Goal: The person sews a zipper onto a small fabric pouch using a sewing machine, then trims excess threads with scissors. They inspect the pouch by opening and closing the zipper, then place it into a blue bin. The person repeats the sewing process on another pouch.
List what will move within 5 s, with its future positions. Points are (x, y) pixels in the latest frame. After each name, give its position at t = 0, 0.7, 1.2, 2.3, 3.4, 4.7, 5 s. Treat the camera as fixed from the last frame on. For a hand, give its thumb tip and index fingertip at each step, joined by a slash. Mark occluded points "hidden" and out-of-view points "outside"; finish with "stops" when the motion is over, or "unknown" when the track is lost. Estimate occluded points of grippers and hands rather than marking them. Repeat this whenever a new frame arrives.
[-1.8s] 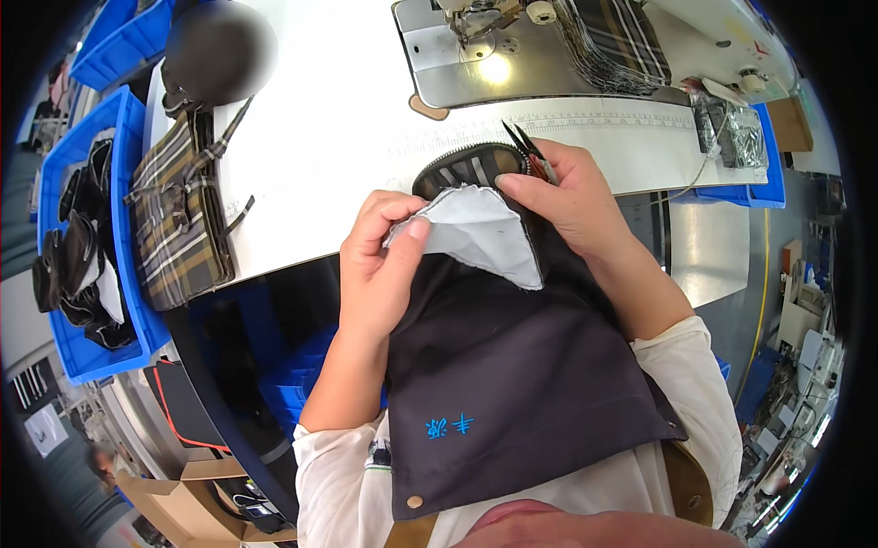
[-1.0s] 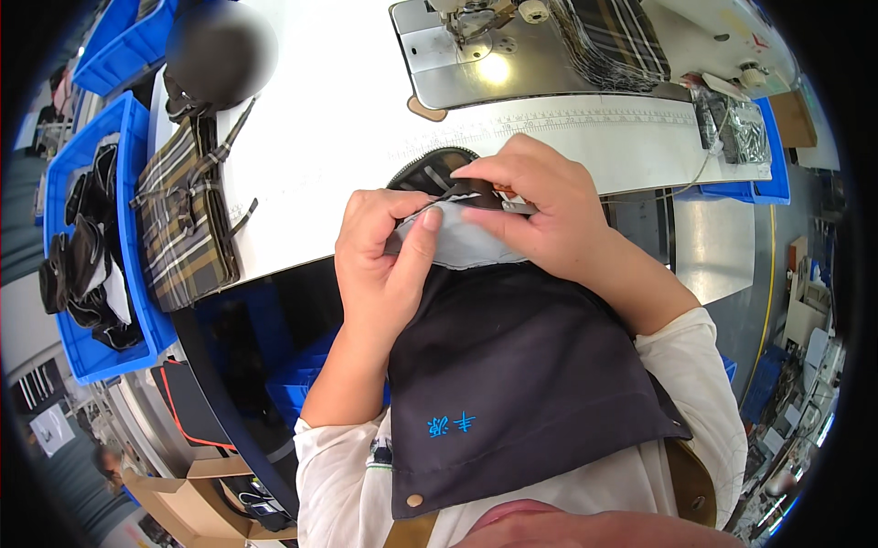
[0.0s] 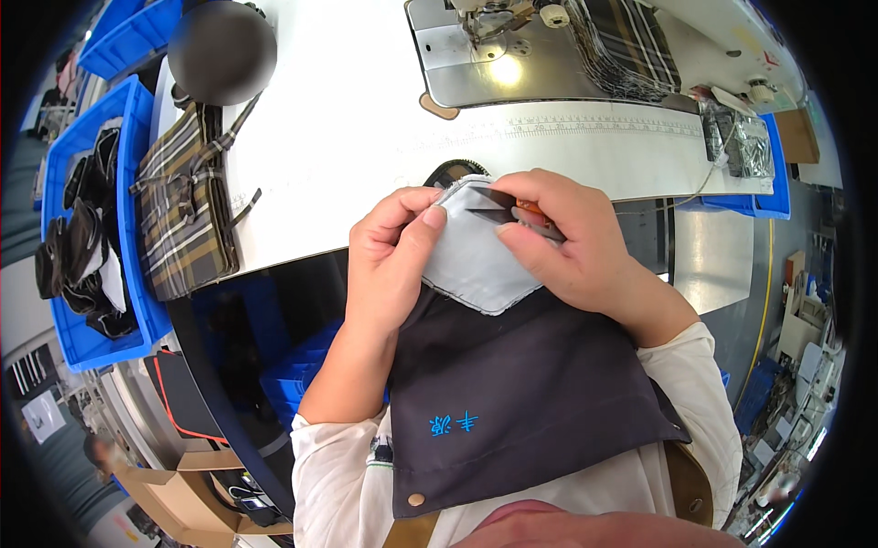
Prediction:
orange-handled thread snips: (519, 212) (497, 212) (493, 212) (486, 215) stops
left hand: (436, 209)/(451, 198) (426, 210)/(453, 195) (434, 208)/(457, 197) (438, 209)/(461, 205) stops

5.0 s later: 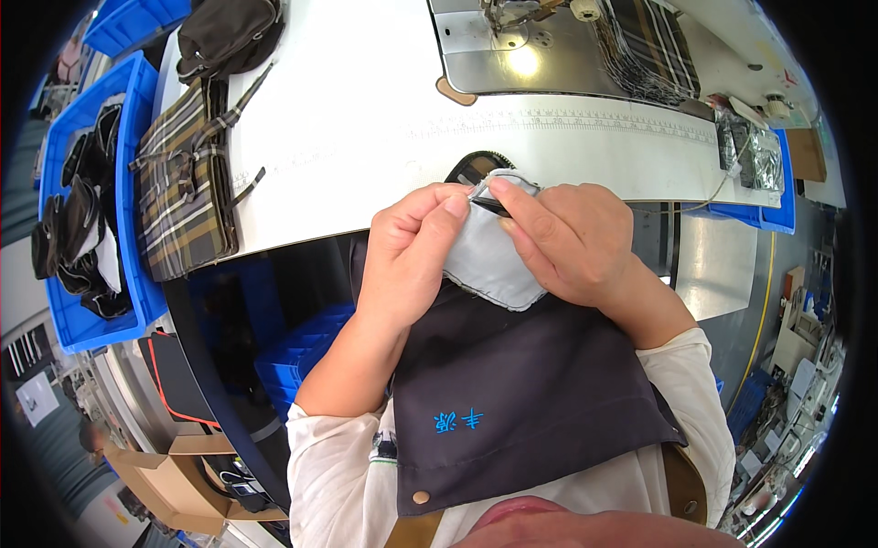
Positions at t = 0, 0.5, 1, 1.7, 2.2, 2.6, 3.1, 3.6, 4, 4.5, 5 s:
dark zippered pouch with gray lining: (484, 237) (485, 238) (498, 240) (491, 226) (489, 225) (489, 223) (489, 220) (487, 215) (488, 216) (491, 207) (500, 220)
orange-handled thread snips: (499, 208) (500, 208) (542, 199) (519, 198) (517, 197) (517, 197) (517, 197) (496, 197) (494, 196) (555, 194) (547, 186)
left hand: (454, 199)/(482, 197) (457, 201)/(481, 197) (471, 202)/(476, 188) (470, 203)/(476, 178) unknown
right hand: (516, 220)/(497, 184) (513, 221)/(493, 182) (531, 210)/(524, 157) (521, 216)/(514, 163) (522, 216)/(512, 161) unknown

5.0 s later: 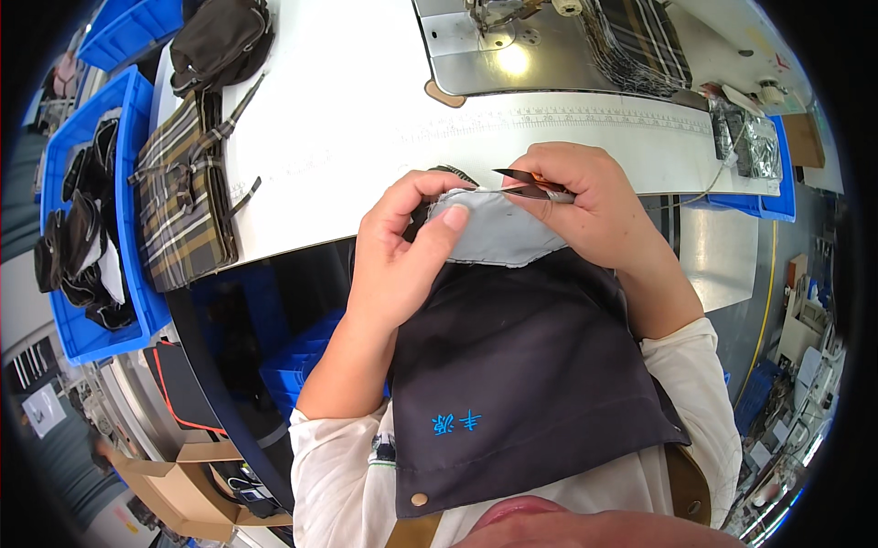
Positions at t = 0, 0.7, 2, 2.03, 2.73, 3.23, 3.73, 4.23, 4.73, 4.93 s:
dark zippered pouch with gray lining: (491, 221) (493, 222) (478, 207) (476, 208) (476, 207) (474, 207) (476, 205) (474, 205) stops
orange-handled thread snips: (538, 185) (527, 184) (514, 215) (512, 213) (506, 208) (502, 207) (492, 195) (499, 208) (488, 208) (488, 208)
left hand: (455, 203)/(467, 196) (461, 196)/(468, 199) (456, 203)/(456, 187) (453, 199)/(456, 185) (440, 179)/(460, 176) (438, 179)/(460, 178) (444, 182)/(465, 181) (434, 193)/(459, 169) stops
right hand: (514, 203)/(514, 187) (504, 199)/(501, 183) (518, 196)/(496, 241) (517, 195)/(495, 241) (514, 179)/(488, 233) (510, 180)/(485, 231) (502, 185)/(488, 230) (504, 186)/(486, 232) (494, 179)/(476, 232) unknown

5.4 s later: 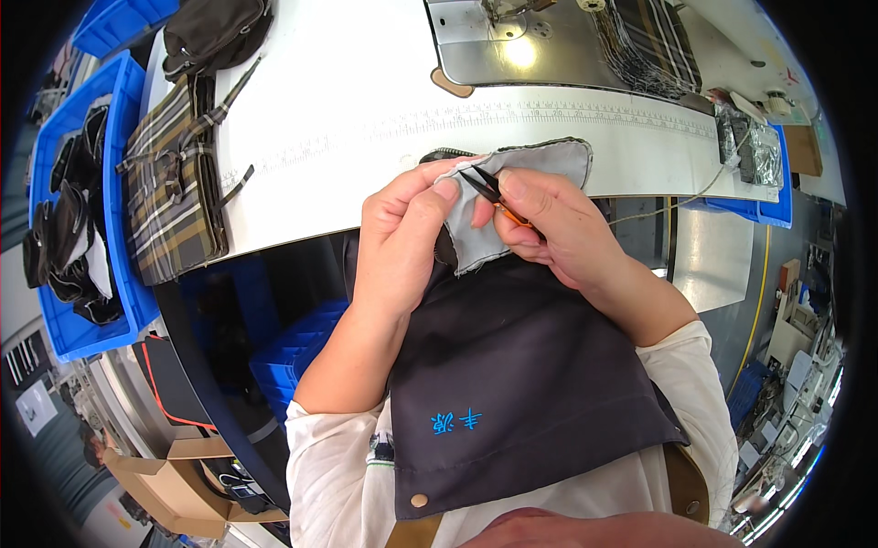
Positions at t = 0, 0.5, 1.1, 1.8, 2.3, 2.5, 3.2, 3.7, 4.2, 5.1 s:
dark zippered pouch with gray lining: (475, 200) (475, 199) (485, 191) (512, 177) (531, 143) (513, 133) (508, 136) (505, 152) (511, 173) (490, 149)
orange-handled thread snips: (499, 203) (501, 203) (484, 187) (526, 191) (543, 177) (539, 157) (634, 114) stops
left hand: (446, 183)/(476, 161) (446, 183)/(477, 161) (459, 188)/(485, 172) (450, 185)/(435, 121) (488, 166)/(462, 99) (482, 176)/(470, 162) (459, 163)/(474, 155) (471, 165)/(480, 192) (391, 125)/(427, 180) (477, 162)/(481, 175)
right hand: (506, 172)/(480, 225) (506, 175)/(479, 225) (498, 178)/(491, 225) (489, 207)/(492, 193) (495, 192)/(492, 188) (502, 177)/(494, 178) (489, 170)/(517, 167) (487, 183)/(521, 200) (530, 138)/(561, 177) (509, 187)/(513, 166)

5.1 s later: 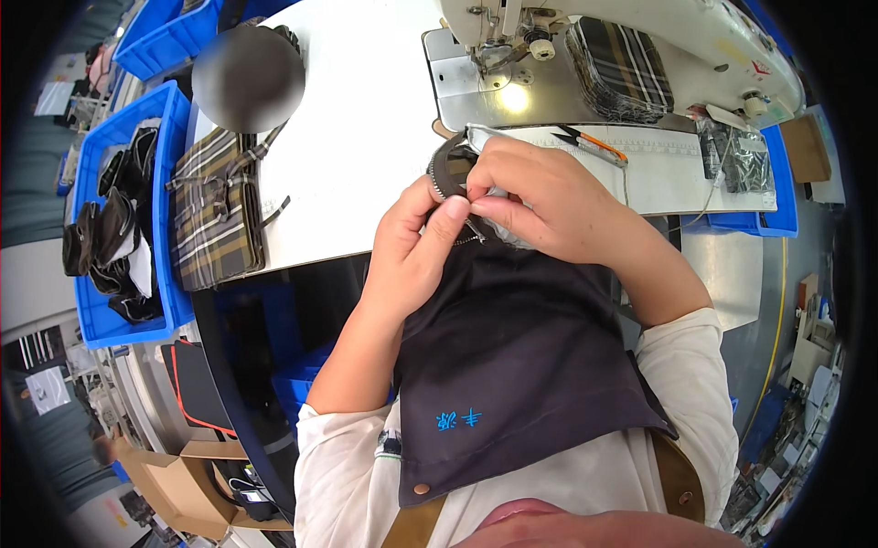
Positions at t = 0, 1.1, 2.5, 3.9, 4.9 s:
dark zippered pouch with gray lining: (466, 185) (487, 242) (476, 153) (482, 204) (405, 153)
left hand: (456, 195)/(462, 206) (432, 180)/(452, 194) (448, 199)/(457, 214) (383, 186)/(406, 187) (415, 76)/(413, 64)
right hand: (481, 213)/(485, 197) (460, 211)/(480, 213) (475, 211)/(508, 179) (524, 152)/(490, 157) (537, 181)/(545, 166)

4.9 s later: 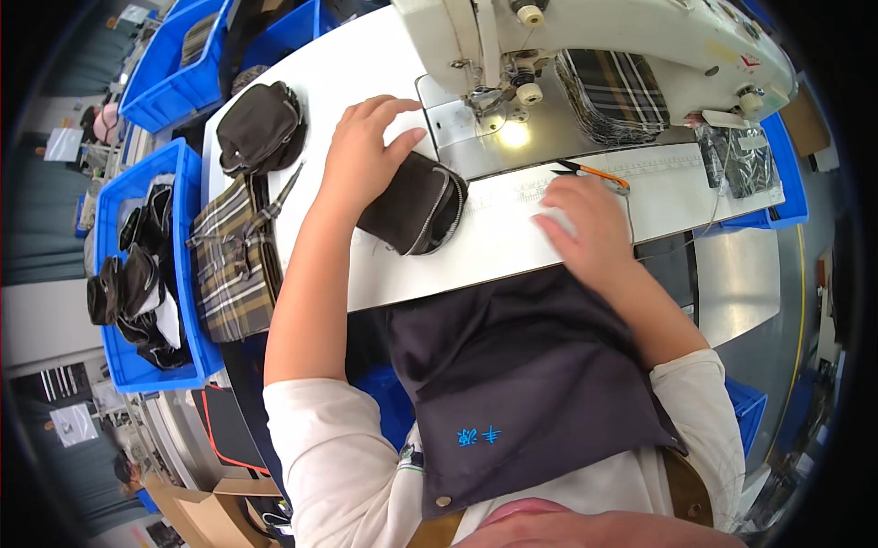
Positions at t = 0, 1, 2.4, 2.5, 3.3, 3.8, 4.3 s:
dark zippered pouch with gray lining: (414, 205) (418, 184) (455, 158) (462, 158) (451, 156) (456, 151) (446, 139)
left hand: (416, 128)/(413, 114) (435, 207)/(434, 172) (446, 145)/(456, 138) (452, 148)/(462, 142) (460, 170)/(465, 145) (439, 138)/(457, 134) (461, 165)/(460, 156)
right hand: (544, 222)/(550, 206) (538, 187)/(524, 173) (521, 164)/(514, 162) (520, 164)/(511, 162) (507, 168)/(513, 162) (513, 177)/(508, 169) (518, 174)/(506, 164)

